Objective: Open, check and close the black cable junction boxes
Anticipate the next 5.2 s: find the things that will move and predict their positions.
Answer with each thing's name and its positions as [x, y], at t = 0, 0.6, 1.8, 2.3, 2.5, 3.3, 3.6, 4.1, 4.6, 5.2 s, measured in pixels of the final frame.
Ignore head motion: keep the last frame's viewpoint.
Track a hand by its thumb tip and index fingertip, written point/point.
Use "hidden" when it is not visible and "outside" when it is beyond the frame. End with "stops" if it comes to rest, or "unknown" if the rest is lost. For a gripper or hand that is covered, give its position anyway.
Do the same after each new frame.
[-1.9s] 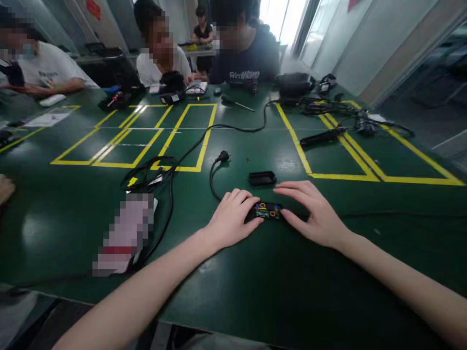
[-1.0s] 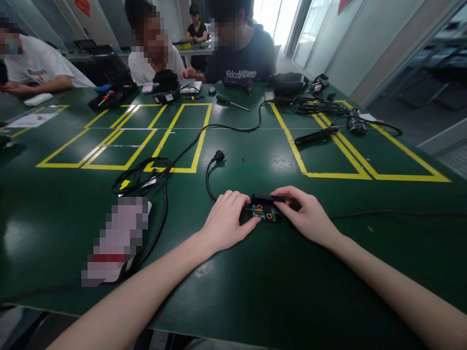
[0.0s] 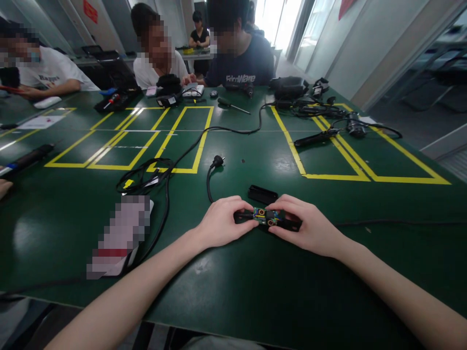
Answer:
green circuit board with black power cable: [266, 217] [263, 202] [261, 203] [261, 202] [261, 203] [262, 201] [262, 201] [262, 198] [263, 214] [262, 213]
black junction box base shell: [276, 225] [266, 223] [266, 223] [266, 223] [264, 220] stops
left hand: [256, 222]/[254, 217] [249, 211]/[252, 203] [246, 202]/[253, 199] [243, 200]/[248, 198] [244, 200]/[248, 198] [242, 198]/[247, 197] [241, 198]/[247, 197] [242, 197]/[247, 195] [242, 209]/[245, 211] [241, 210]/[245, 212]
right hand: [269, 226]/[267, 217] [267, 209]/[262, 200] [265, 213]/[263, 194] [276, 211]/[275, 205] [276, 213]/[273, 204] [280, 204]/[279, 205] [279, 204]/[278, 205] [280, 202]/[280, 202] [281, 217]/[284, 222] [280, 218]/[277, 219]

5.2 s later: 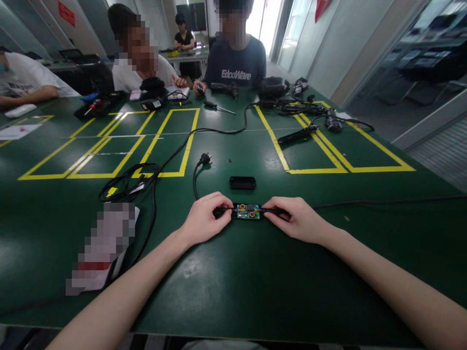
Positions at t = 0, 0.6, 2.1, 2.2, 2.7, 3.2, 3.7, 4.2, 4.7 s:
black junction box lid: [242, 183] [242, 183] [247, 185] [249, 184] [250, 193] [251, 196] [250, 203] [249, 208] [248, 209]
left hand: [229, 211]/[233, 212] [230, 207]/[235, 208] [236, 193]/[236, 196] [236, 194]/[235, 196] [235, 197]/[235, 193] [235, 199]/[235, 199] [242, 222]/[245, 201] [240, 220]/[244, 204] [242, 219]/[242, 207]
right hand: [266, 215]/[264, 216] [262, 213]/[259, 208] [256, 191]/[258, 180] [257, 190]/[260, 181] [259, 200]/[255, 193] [259, 202]/[256, 198] [262, 211]/[259, 205] [263, 217]/[261, 211] [259, 219]/[245, 206]

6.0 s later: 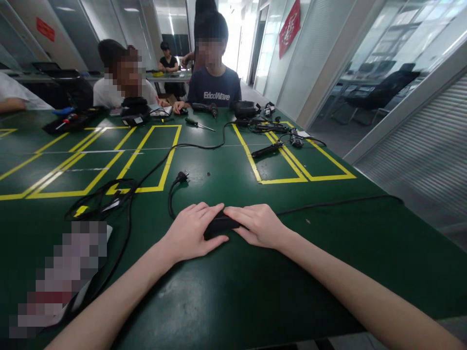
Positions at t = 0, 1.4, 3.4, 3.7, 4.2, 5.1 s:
black junction box base shell: [223, 229] [223, 233] hidden hidden hidden [221, 245]
left hand: [226, 233]/[224, 209] [221, 225]/[216, 230] [219, 230]/[226, 226] [219, 229]/[224, 228] [218, 230]/[223, 230] [226, 251]/[218, 237]
right hand: [231, 226]/[223, 216] [224, 238]/[212, 217] unknown

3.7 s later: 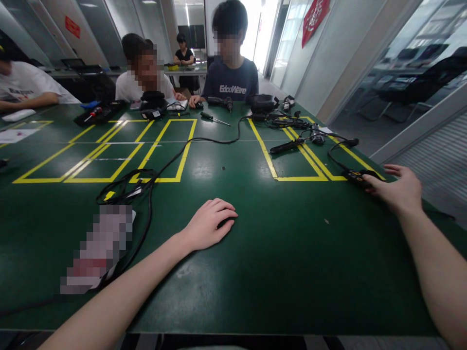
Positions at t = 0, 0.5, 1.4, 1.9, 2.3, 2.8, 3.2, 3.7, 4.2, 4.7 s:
green circuit board with black power cable: hidden hidden [239, 237] [241, 224] [239, 223] [237, 220] [237, 219] [238, 213] [237, 212] [240, 223]
left hand: [233, 221]/[238, 221] [233, 221]/[237, 222] [240, 242]/[233, 228] [234, 234]/[229, 220] [236, 238]/[230, 210] [235, 234]/[230, 210] [225, 219]/[229, 214] [226, 212]/[226, 213] [219, 212]/[223, 214] [221, 224]/[224, 227]

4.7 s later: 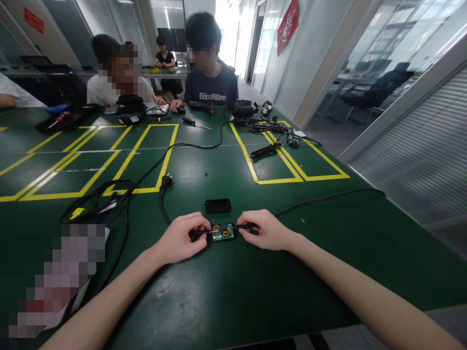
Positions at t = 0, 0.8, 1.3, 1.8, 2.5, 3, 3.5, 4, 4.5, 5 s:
black junction box lid: [218, 206] [218, 206] [218, 206] [217, 206] [219, 210] [219, 211] [217, 210] [217, 214] [217, 220] [218, 221]
black junction box base shell: [223, 239] [221, 232] stops
left hand: [203, 234]/[207, 237] [204, 227]/[208, 232] [204, 225]/[209, 228] [204, 211]/[206, 207] [207, 213]/[206, 209] [207, 214]/[206, 210] [207, 215]/[206, 211] [207, 218]/[209, 215] [210, 234]/[212, 222] [213, 235]/[214, 223]
right hand: [240, 231]/[240, 233] [234, 234]/[232, 224] [233, 229]/[231, 224] [230, 210]/[228, 202] [229, 212]/[227, 203] [230, 213]/[227, 204] [231, 214]/[229, 208] [231, 220]/[228, 213] [230, 227]/[230, 221] [231, 230]/[228, 222]

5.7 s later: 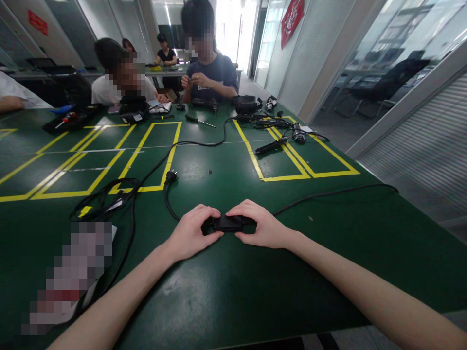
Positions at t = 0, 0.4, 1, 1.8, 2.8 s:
left hand: [219, 232]/[220, 221] [219, 234]/[224, 225] [226, 231]/[221, 225] [228, 232]/[230, 218] [225, 226]/[221, 221]
right hand: [238, 232]/[225, 219] [234, 230]/[223, 221] [228, 233]/[224, 218] [228, 234]/[227, 220] [228, 227]/[223, 217]

